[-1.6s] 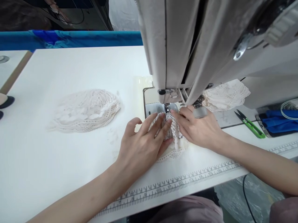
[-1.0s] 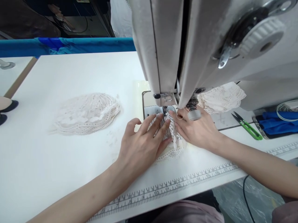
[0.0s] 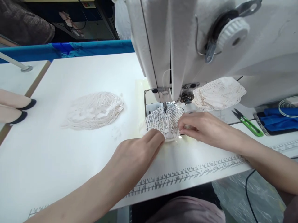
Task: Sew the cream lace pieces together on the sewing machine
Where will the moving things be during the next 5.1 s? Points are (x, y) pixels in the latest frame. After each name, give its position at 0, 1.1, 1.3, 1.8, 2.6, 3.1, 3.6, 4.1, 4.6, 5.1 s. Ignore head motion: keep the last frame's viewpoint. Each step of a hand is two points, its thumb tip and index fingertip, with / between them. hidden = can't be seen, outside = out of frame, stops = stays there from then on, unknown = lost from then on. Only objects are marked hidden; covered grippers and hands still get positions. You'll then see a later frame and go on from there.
cream lace piece: (165, 122) (166, 122) (167, 123) (166, 120) (165, 113) (166, 113) (166, 117) (162, 109) (161, 107) (159, 105)
left hand: (160, 144)/(161, 144) (163, 134)/(171, 132) (161, 137)/(172, 131) (161, 134)/(171, 126) (161, 123)/(168, 116) (163, 117)/(165, 124) (162, 135)/(170, 127) (161, 129)/(169, 118) (163, 133)/(170, 123) (163, 130)/(169, 120)
right hand: (182, 130)/(183, 135) (182, 127)/(175, 131) (179, 129)/(173, 132) (178, 124)/(173, 127) (178, 115)/(171, 118) (171, 117)/(171, 119) (175, 123)/(173, 127) (175, 116)/(171, 119) (173, 123)/(170, 118) (173, 120)/(175, 119)

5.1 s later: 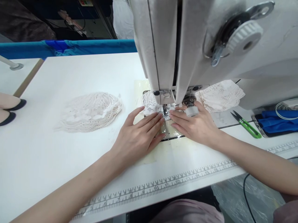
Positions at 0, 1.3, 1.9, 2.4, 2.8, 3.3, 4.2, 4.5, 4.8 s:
cream lace piece: (159, 107) (166, 131) (171, 132) (172, 131) (172, 131) (167, 120) (169, 125) (168, 122) (167, 120)
left hand: (163, 132)/(169, 122) (156, 126)/(158, 121) (165, 133)/(168, 121) (167, 132)/(167, 120) (165, 133)/(169, 121) (164, 135)/(167, 130) (160, 134)/(169, 125) (161, 131)/(167, 121) (159, 128)/(166, 119)
right hand: (174, 122)/(174, 120) (180, 120)/(170, 120) (179, 120)/(172, 119) (178, 120)/(173, 120) (179, 121)/(171, 119) (175, 131)/(171, 126) (180, 126)/(172, 130) (178, 125)/(171, 128) (178, 124)/(170, 126)

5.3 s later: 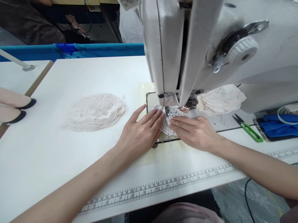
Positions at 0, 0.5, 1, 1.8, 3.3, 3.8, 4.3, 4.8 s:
cream lace piece: (168, 120) (166, 116) (166, 112) (162, 104) (161, 157) (162, 147) (160, 143) (159, 144)
left hand: (161, 127)/(166, 116) (166, 135)/(171, 124) (165, 135)/(169, 123) (167, 129)/(168, 115) (160, 132)/(156, 132) (165, 126)/(159, 129) (167, 133)/(165, 130) (165, 136)/(158, 138)
right hand: (177, 127)/(171, 127) (177, 126)/(171, 125) (176, 127)/(171, 124) (174, 124)/(172, 119) (178, 122)/(176, 121) (169, 144)/(165, 135) (178, 135)/(171, 127) (173, 135)/(172, 133)

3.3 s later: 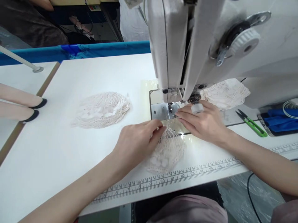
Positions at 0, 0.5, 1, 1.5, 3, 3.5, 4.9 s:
cream lace piece: (165, 151) (166, 141) (164, 138) (163, 138) (165, 143) (162, 157) (165, 126)
left hand: (164, 127)/(160, 128) (168, 120)/(163, 124) (170, 128)/(169, 126) (169, 131)/(162, 132) (163, 135)/(170, 134) (170, 139)/(174, 141) (171, 127)/(173, 118)
right hand: (181, 118)/(179, 117) (173, 138)/(169, 130) (181, 130)/(174, 122) (177, 129)/(176, 128) (181, 138)/(180, 146) (180, 138)/(178, 143) (185, 120)/(180, 118)

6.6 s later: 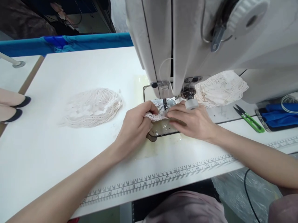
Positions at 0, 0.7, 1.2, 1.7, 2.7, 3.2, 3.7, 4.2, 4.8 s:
cream lace piece: (158, 113) (160, 111) (156, 115) (155, 112) (150, 105) (148, 99) (147, 99) (154, 101) (168, 118)
left hand: (144, 120)/(155, 117) (161, 110)/(161, 121) (161, 130)/(170, 121) (158, 126)/(169, 117) (162, 128)/(168, 118) (165, 123)/(168, 114) (164, 123)/(169, 114) (157, 116)/(164, 109) (153, 119)/(166, 111)
right hand: (172, 119)/(167, 116) (171, 110)/(170, 112) (176, 119)/(173, 123) (174, 119)/(173, 121) (172, 120)/(171, 115) (171, 116)/(173, 114) (171, 116)/(171, 113) (172, 118)/(168, 116) (171, 129)/(167, 127)

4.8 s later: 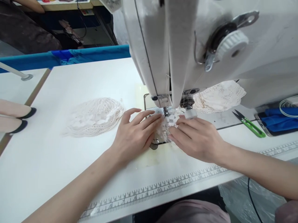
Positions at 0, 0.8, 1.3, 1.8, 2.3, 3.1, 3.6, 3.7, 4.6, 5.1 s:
cream lace piece: (169, 126) (171, 125) (171, 124) (172, 119) (172, 118) (173, 115) (172, 111) (172, 111) (172, 108) (172, 108)
left hand: (154, 127)/(167, 119) (158, 129)/(168, 123) (160, 129)/(168, 123) (162, 133)/(170, 130) (161, 130)/(170, 126) (159, 129)/(168, 126) (155, 127)/(169, 121) (155, 127)/(168, 120) (157, 123)/(166, 115) (158, 125)/(164, 116)
right hand: (172, 137)/(168, 134) (174, 123)/(173, 119) (177, 123)/(172, 120) (180, 126)/(173, 130) (181, 124)/(172, 126) (181, 125)/(172, 127) (180, 122)/(170, 124) (180, 122)/(170, 124) (181, 119)/(172, 119) (180, 117)/(175, 115)

